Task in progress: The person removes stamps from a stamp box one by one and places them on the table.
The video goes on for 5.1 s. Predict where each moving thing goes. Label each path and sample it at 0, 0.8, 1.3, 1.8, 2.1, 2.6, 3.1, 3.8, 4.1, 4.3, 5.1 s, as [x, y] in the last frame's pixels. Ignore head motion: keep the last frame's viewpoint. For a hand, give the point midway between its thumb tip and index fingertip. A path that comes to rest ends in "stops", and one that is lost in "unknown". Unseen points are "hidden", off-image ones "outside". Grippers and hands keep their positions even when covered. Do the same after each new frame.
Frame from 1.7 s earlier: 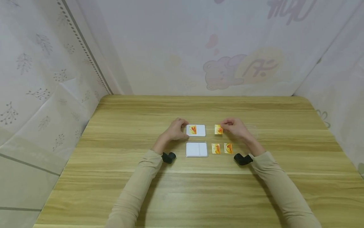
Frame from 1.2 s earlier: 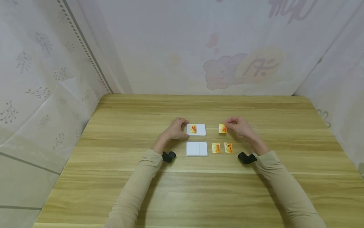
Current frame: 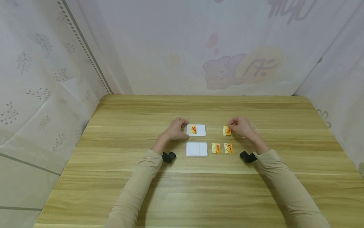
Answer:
right hand: [225, 127] [225, 128] [225, 127] [219, 125] [216, 125] [212, 125] [207, 125] [199, 126] [196, 126] [194, 127] [191, 127]

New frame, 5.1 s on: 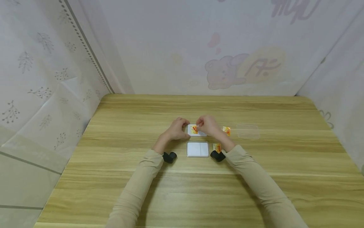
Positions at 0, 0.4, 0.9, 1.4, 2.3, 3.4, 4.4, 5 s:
yellow and red stamp: [194, 130] [194, 129] [194, 130] [194, 129] [196, 128] [199, 127] [206, 127] [209, 128]
right hand: [192, 127] [192, 128] [193, 128] [193, 127] [194, 124] [197, 124] [204, 124] [208, 124]

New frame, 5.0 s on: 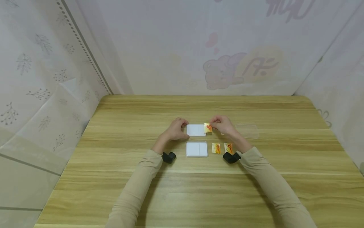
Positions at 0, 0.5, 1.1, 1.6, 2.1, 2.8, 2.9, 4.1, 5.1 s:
yellow and red stamp: [208, 128] [210, 128] [216, 128] stops
left hand: [184, 131] [184, 132] [184, 131] [184, 131] [184, 131] [184, 131] [184, 131] [186, 127] [205, 122]
right hand: [206, 124] [209, 125] [215, 125] [215, 125] [214, 126] [214, 127] [214, 127] [219, 123] [238, 125]

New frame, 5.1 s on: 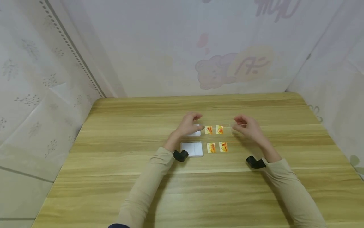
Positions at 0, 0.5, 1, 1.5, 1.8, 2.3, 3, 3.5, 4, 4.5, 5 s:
clear plastic box lid: [241, 129] [241, 129] [241, 129] [241, 129] [241, 128] [242, 128] [241, 127] [239, 125] [235, 123] [230, 121] [226, 119]
left hand: [199, 122] [211, 123] [222, 125] [229, 127] [230, 127] [229, 127] [230, 126] [229, 123] [225, 123] [220, 121] [216, 119]
right hand: [231, 124] [239, 124] [243, 126] [245, 127] [244, 127] [244, 127] [244, 127] [243, 124] [240, 123] [235, 121] [231, 119]

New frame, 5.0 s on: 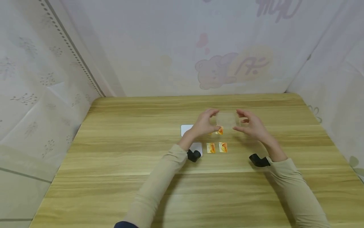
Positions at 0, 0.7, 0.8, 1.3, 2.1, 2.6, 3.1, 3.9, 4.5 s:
clear plastic box lid: [226, 119] [218, 119] [217, 119] [211, 118] [201, 119] [195, 121] [191, 123] [190, 126] [190, 129]
left hand: [216, 119] [207, 119] [206, 119] [200, 118] [190, 120] [183, 121] [179, 123] [178, 126] [178, 128]
right hand: [232, 119] [223, 119] [221, 118] [215, 118] [205, 118] [199, 120] [194, 122] [192, 125] [192, 127]

